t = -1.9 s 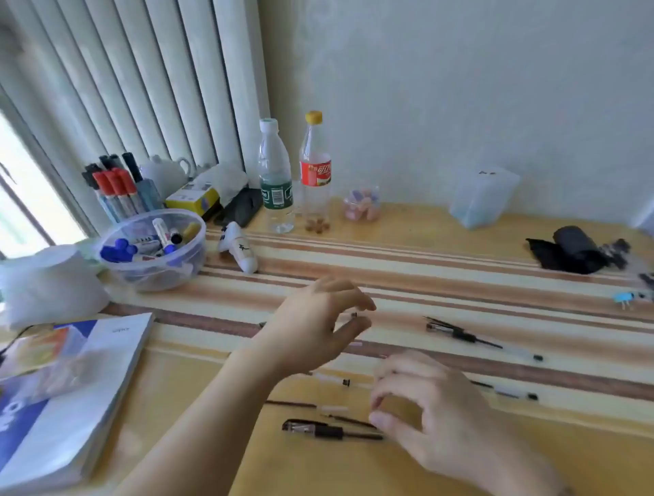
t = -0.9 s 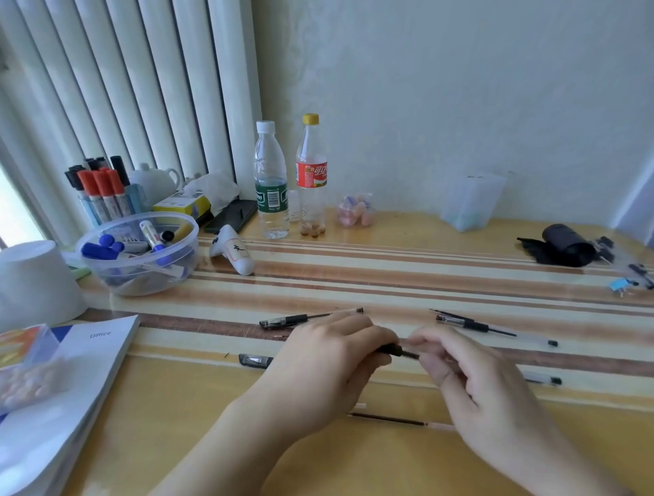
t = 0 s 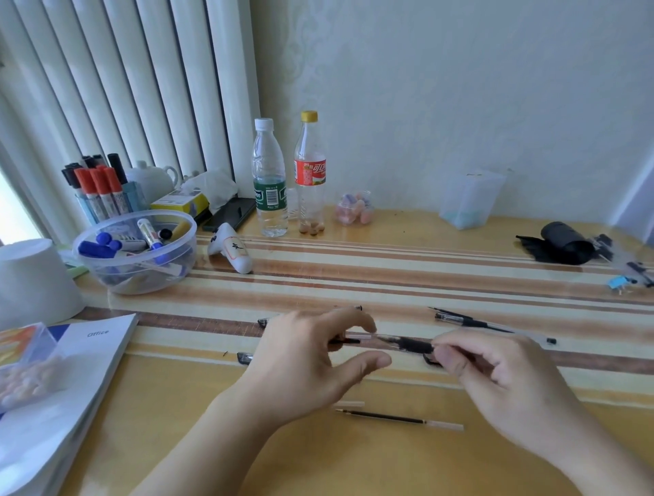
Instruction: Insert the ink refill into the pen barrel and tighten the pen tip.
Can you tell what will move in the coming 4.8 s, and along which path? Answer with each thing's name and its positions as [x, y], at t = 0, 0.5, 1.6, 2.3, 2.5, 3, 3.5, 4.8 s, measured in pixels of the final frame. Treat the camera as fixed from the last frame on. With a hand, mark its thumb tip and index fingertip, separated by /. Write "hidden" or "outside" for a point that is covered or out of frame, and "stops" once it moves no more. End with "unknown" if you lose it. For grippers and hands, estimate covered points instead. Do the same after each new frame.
gel pen with black grip: [419, 347] [409, 356] [422, 360] [466, 348] [507, 339] [443, 412] [454, 396] [474, 326]
thin black ink refill: [396, 418] [396, 418] [396, 418] [396, 418] [396, 418] [396, 418] [393, 418] [392, 324]
thick black ink refill: hidden hidden [379, 356] [386, 336] [383, 334] [383, 384] [384, 441] [384, 441]
left hand: [392, 359]/[375, 328] [382, 331]/[369, 354] [358, 315]/[345, 335] [341, 330]/[344, 333] [335, 322]/[340, 326] [321, 304]/[324, 295] [342, 334]/[342, 321] [341, 324]/[346, 325]
right hand: [438, 349]/[426, 355] [419, 359]/[414, 364] [427, 364]/[424, 359] [461, 359]/[454, 345] [471, 351]/[471, 337] [407, 443]/[406, 435] [439, 447]/[438, 438] [467, 335]/[446, 322]

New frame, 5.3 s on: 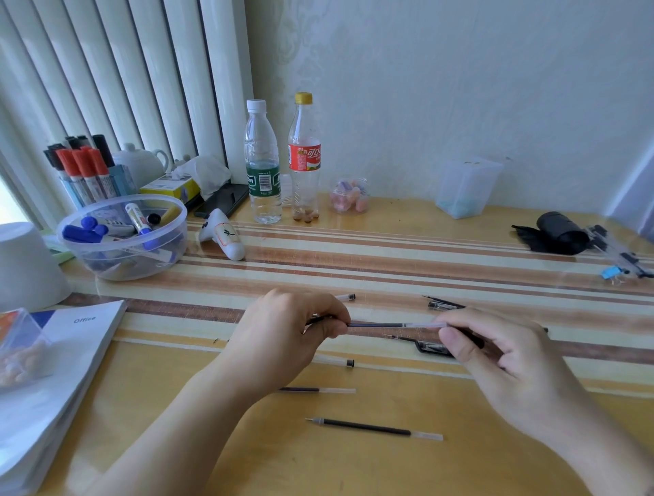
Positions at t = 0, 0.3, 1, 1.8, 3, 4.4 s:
gel pen with black grip: [470, 336] [470, 340] [466, 345] [429, 353] [399, 365] [408, 359]
thin black ink refill: [388, 325] [384, 330] [384, 329] [397, 337] hidden hidden
left hand: [340, 321]/[347, 324] [339, 322]/[346, 326] [341, 318]/[347, 325] [375, 323]/[368, 298] [401, 374]/[387, 341] [381, 350]/[374, 356]
right hand: [446, 331]/[427, 327] [447, 335]/[425, 338] [441, 342]/[415, 334] [408, 363]/[394, 356] [396, 376]/[389, 357] [408, 378]/[415, 366]

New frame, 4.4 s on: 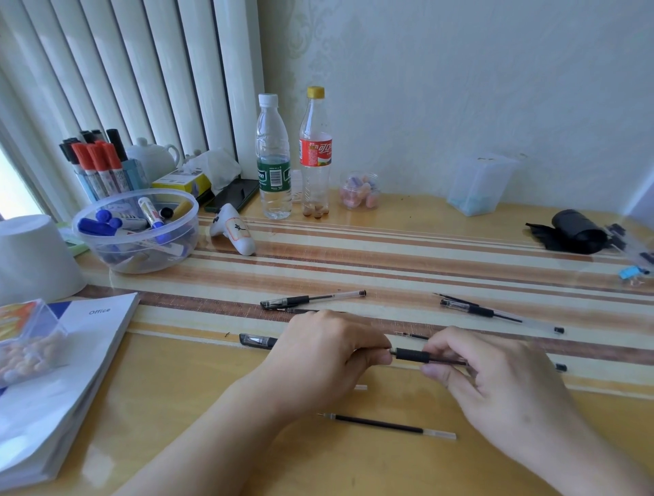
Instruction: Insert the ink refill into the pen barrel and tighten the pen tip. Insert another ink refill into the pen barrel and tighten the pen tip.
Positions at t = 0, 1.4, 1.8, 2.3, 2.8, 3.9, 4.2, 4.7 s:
gel pen with black grip: [421, 357] [426, 343] [427, 342] [421, 354] [396, 402] stops
gel pen with black grip: [262, 342] [262, 342] [262, 342] [262, 342] [262, 342] [364, 334] [372, 343] [374, 344]
left hand: [394, 347]/[387, 353] [382, 335]/[388, 324] [386, 334]/[391, 326] [385, 350]/[394, 341] [309, 335]/[314, 322] [372, 337]/[382, 340] [382, 347]/[392, 348] [377, 344]/[368, 353]
right hand: [421, 375]/[428, 364] [427, 356]/[430, 347] [430, 356]/[433, 347] [428, 372]/[421, 357] [390, 407]/[393, 398] [396, 351]/[394, 358] [407, 358]/[403, 369] [415, 350]/[399, 360]

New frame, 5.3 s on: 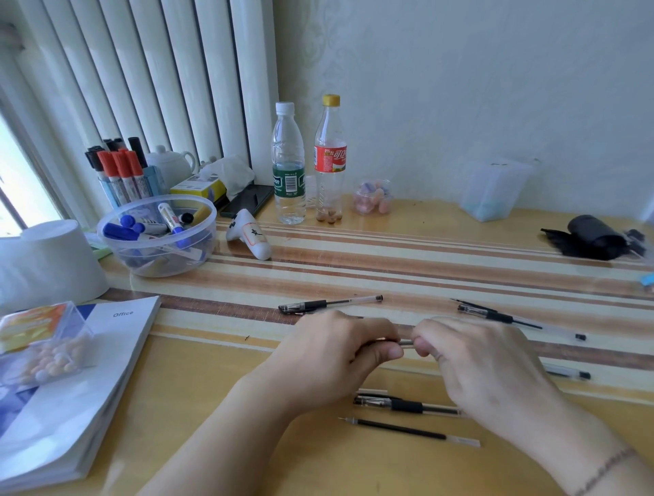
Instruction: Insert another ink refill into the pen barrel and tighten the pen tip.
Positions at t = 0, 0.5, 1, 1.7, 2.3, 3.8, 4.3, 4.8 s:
gel pen with black grip: [405, 343] [403, 329] [396, 326] [489, 297] [477, 312] [427, 341] [431, 342] [453, 307]
thin black ink refill: [373, 392] [373, 392] [373, 392] [373, 392] [347, 390] [364, 331] [382, 338] [417, 260]
black ink refill: hidden hidden hidden [373, 293] [418, 298] [366, 392] stops
left hand: [401, 344]/[401, 341] [372, 315]/[357, 338] [370, 300]/[357, 331] [325, 273]/[324, 297] [347, 392]/[347, 375] [331, 322]/[351, 333] [351, 330]/[364, 335] [345, 269]/[350, 248]
right hand: [441, 349]/[424, 358] [447, 335]/[426, 338] [416, 337]/[422, 338] [451, 305]/[450, 306] [453, 310]/[454, 318] [419, 336]/[406, 339] [409, 343]/[400, 337] [436, 314]/[429, 302]

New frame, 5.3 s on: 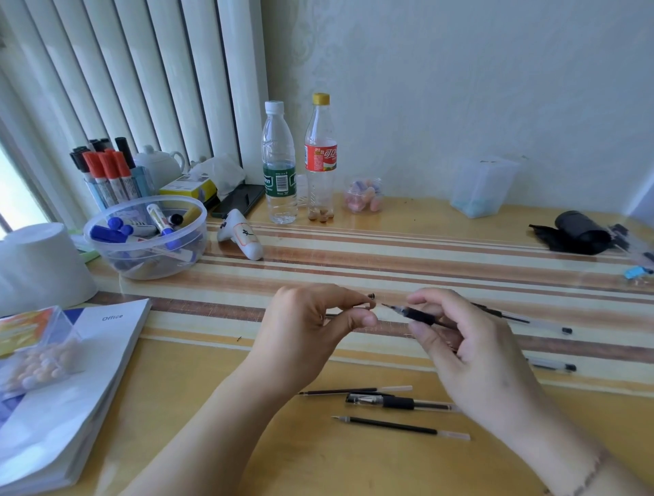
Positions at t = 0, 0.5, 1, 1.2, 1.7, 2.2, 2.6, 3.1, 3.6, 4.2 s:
gel pen with black grip: [424, 318] [408, 330] [395, 337] [403, 339] [400, 344] [413, 314] [412, 318] [395, 335] [393, 337] [335, 359]
left hand: [378, 312]/[372, 301] [392, 331]/[382, 323] [387, 334]/[385, 324] [385, 332]/[380, 323] [384, 336]/[380, 341] [331, 321]/[368, 274] [356, 335]/[371, 261] [372, 344]/[386, 257] [364, 338]/[401, 273] [330, 358]/[340, 340]
right hand: [413, 326]/[400, 301] [400, 336]/[392, 323] [399, 338]/[406, 348] [393, 352]/[406, 340] [409, 344]/[417, 363] [422, 329]/[427, 318] [426, 329]/[423, 315] [409, 348]/[404, 331] [402, 345]/[395, 332] [442, 310]/[439, 299]

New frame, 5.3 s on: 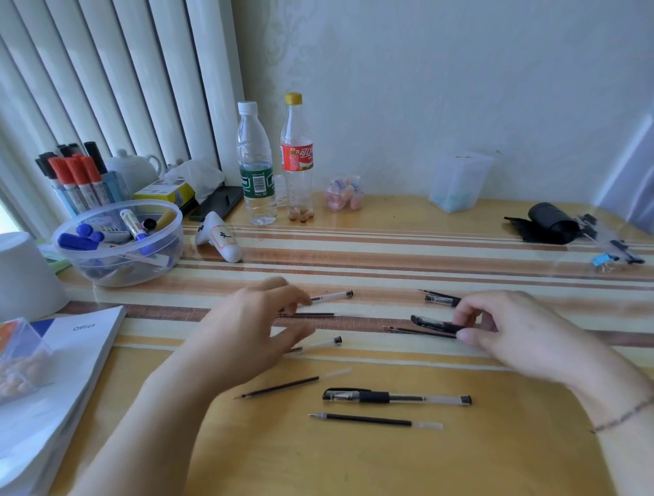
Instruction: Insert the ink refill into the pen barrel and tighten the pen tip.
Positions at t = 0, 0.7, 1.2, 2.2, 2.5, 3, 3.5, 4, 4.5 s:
gel pen with black grip: [453, 328] [384, 336] [391, 325] [389, 313] [403, 309] [461, 315] [457, 304] [447, 309] [451, 304]
black ink refill: hidden hidden hidden hidden [359, 304] [381, 314] [408, 353] [401, 321] [403, 318]
thin black ink refill: [422, 332] [422, 332] [422, 332] [422, 332] [422, 332] [427, 331] [416, 311] [402, 315] [387, 313]
left hand: [318, 324]/[317, 301] [376, 337]/[379, 337] [362, 308]/[338, 342] [352, 295]/[352, 326] [332, 297]/[337, 314] [327, 301]/[332, 315] [361, 332]/[362, 327] [363, 315]/[366, 318] [364, 319]/[364, 324]
right hand: [453, 330]/[455, 329] [386, 340]/[371, 330] [386, 334]/[387, 330] [392, 328]/[408, 326] [403, 321]/[410, 311] [452, 336]/[465, 343] [441, 315]/[445, 320] [430, 321]/[436, 326] [434, 313]/[439, 322]

